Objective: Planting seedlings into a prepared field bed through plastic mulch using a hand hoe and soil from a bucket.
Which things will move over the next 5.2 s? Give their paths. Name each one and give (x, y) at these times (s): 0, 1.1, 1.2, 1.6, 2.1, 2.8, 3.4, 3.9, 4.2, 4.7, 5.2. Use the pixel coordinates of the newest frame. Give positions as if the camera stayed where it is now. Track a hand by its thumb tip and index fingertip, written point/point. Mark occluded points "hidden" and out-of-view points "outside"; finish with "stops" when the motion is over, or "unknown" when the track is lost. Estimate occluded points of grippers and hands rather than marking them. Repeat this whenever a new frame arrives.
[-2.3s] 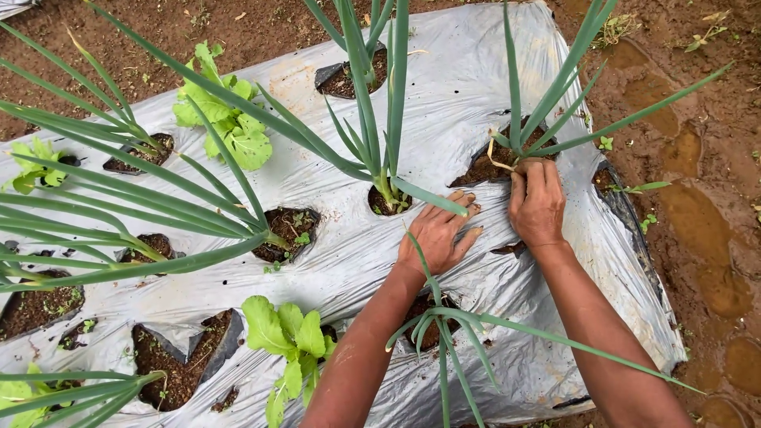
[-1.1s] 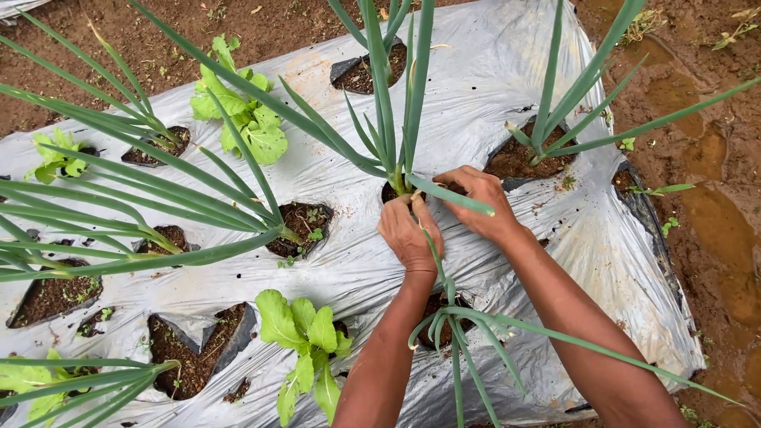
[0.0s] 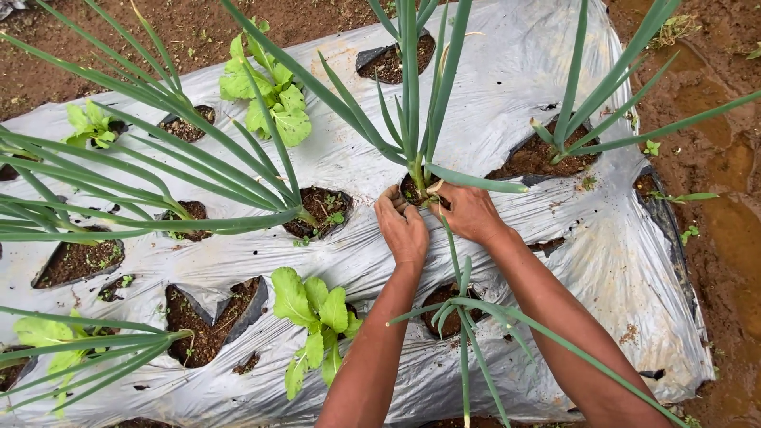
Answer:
bunch of weeds and dry onion leaves: (433, 196) hidden hidden (377, 295) (347, 198) (343, 179) (344, 192) (323, 197) (330, 194) (340, 190) (348, 196)
left hand: (408, 213)/(397, 190) (344, 246)/(327, 230) (341, 247)/(325, 231) (337, 250)/(337, 231) (336, 254)/(336, 244) (334, 256)/(335, 245) (332, 255)/(324, 245) (330, 255)/(326, 250) (328, 255)/(321, 247) (328, 253)/(319, 241) (285, 220)/(277, 210)
right hand: (432, 202)/(431, 199) (501, 291)/(491, 282) (491, 328)/(485, 322) (362, 295)/(352, 291) (351, 208)/(355, 199) (340, 183)/(350, 185) (356, 204)/(358, 199) (323, 203)/(326, 203) (334, 202)/(335, 192) (322, 201)/(327, 207) (329, 205)/(335, 210)

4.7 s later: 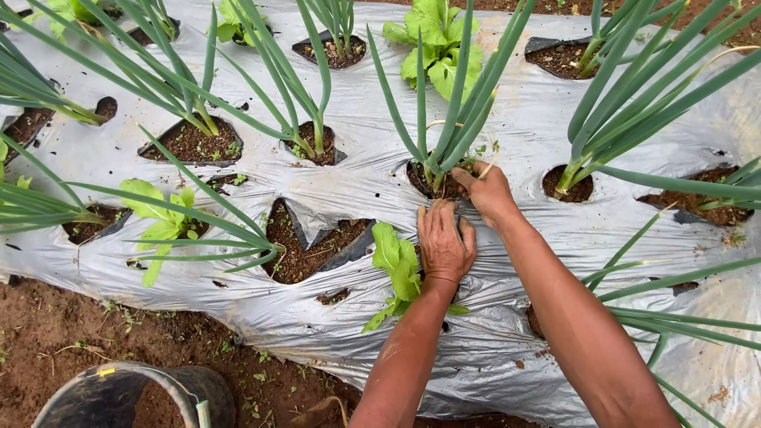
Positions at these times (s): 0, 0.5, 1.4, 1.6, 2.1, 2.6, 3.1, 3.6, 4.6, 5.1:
bunch of weeds and dry onion leaves: (483, 164) (492, 172) (490, 167) (490, 168) (476, 178) (430, 195) (489, 174) (444, 178) (414, 195) (427, 204)
left hand: (462, 220)/(458, 206) (417, 176)/(411, 163) (415, 161)/(414, 152) (411, 178)/(411, 169) (423, 196)/(420, 186) (431, 191)/(426, 185) (422, 196)/(417, 181) (419, 196)/(416, 182) (410, 184)/(403, 174) (404, 183)/(408, 179)
right hand: (461, 169)/(460, 177) (468, 175)/(469, 182) (469, 171)/(469, 183) (467, 173)/(470, 184) (464, 181)/(464, 175) (424, 202)/(435, 189) (479, 177)/(471, 181) (466, 183)/(466, 162) (426, 208)/(428, 206) (441, 206)/(438, 190)

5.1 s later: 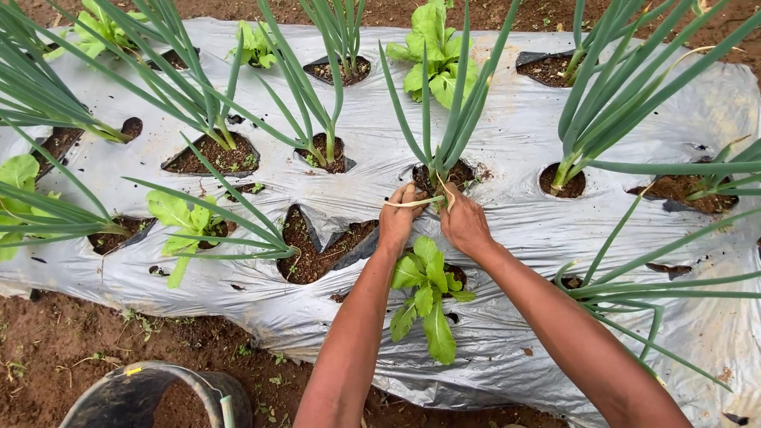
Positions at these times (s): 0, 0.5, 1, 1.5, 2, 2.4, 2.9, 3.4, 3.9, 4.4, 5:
bunch of weeds and dry onion leaves: (435, 200) (498, 281) outside outside outside outside outside hidden hidden hidden hidden
left hand: (412, 185)/(415, 182) (485, 269)/(485, 250) (595, 391)/(601, 383) outside outside outside/(516, 427) outside (419, 422)/(409, 418) outside outside outside
right hand: (447, 205)/(443, 192) (488, 284)/(491, 267) (562, 394)/(558, 393) outside outside outside outside (465, 410)/(472, 413) (323, 412)/(332, 413) outside outside

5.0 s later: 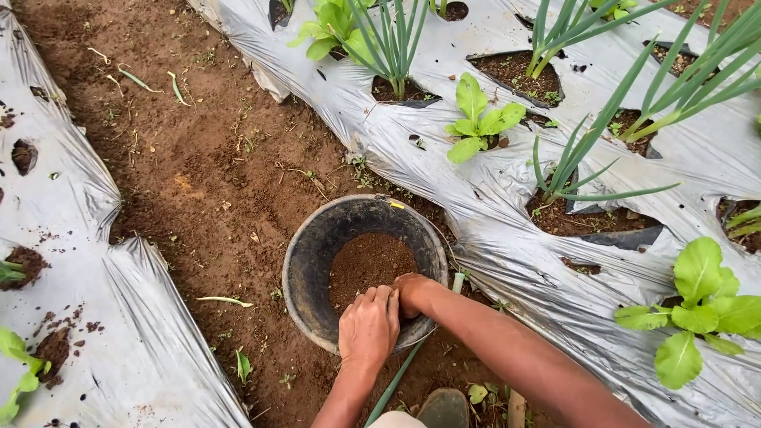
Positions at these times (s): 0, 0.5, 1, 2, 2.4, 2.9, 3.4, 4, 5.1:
handful of soil: hidden (389, 286) (586, 311) outside outside outside stops
left hand: (393, 294)/(390, 298) (384, 288)/(382, 290) (569, 263)/(558, 268) outside outside outside outside outside outside
right hand: (397, 307)/(390, 294) (378, 285)/(391, 291) (566, 293)/(572, 311) outside outside outside outside outside outside

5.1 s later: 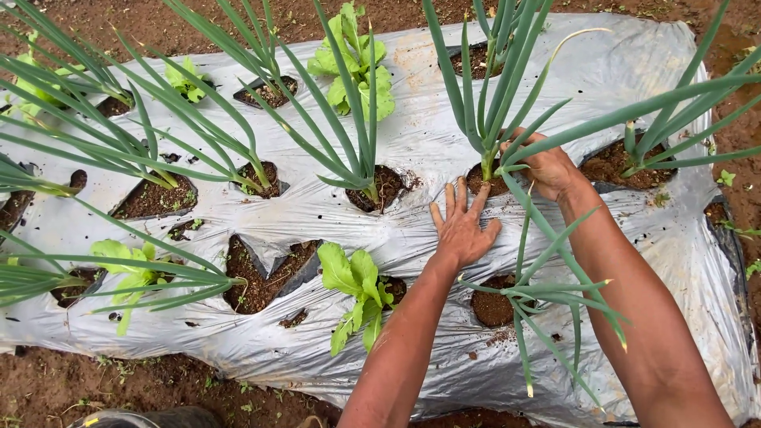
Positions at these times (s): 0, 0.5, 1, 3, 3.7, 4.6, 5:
long green onion leaf with withered tip: (541, 83) (594, 137) (590, 173) hidden hidden hidden hidden
left hand: (498, 221)/(486, 183) (499, 224)/(488, 184) (500, 222)/(489, 184) (315, 408)/(319, 398) outside outside outside
right hand: (498, 147)/(497, 135) (538, 150)/(537, 149) (536, 183)/(538, 178) outside outside outside outside

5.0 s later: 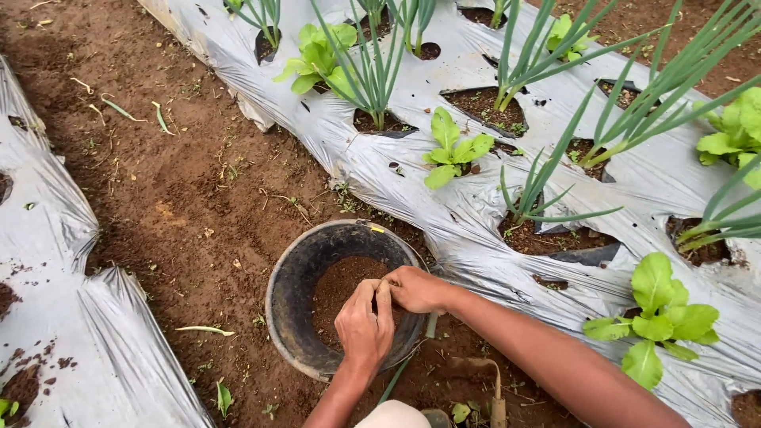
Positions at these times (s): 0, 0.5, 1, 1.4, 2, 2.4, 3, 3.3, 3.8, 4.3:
black bucket of soil: (340, 297) (340, 297) (340, 297) (340, 297) (340, 297) (340, 297) (340, 297) (340, 297) (343, 301) (277, 295)
hand hoe with wooden handle: (497, 402) (497, 402) (497, 402) (497, 402) (497, 402) (497, 402) (497, 402) (497, 402) (497, 406) (492, 375)
handful of soil: (402, 297) (651, 265) (696, 255) (708, 246) (699, 246) stops
left hand: (382, 287)/(383, 295) (605, 261)/(599, 260) (664, 249)/(682, 242) (684, 260)/(708, 253) (679, 264)/(685, 252) (635, 265)/(647, 257) (497, 300)/(497, 303) (461, 333)/(462, 310) (403, 345)/(403, 310) (301, 368)/(316, 321)
right hand: (386, 286)/(387, 305) (635, 243)/(634, 259) (732, 243)/(712, 242) (736, 242)/(723, 237) (710, 255)/(699, 249) (696, 259)/(690, 253) (541, 287)/(536, 288) (499, 403)/(511, 383) outside (502, 394)/(510, 374)

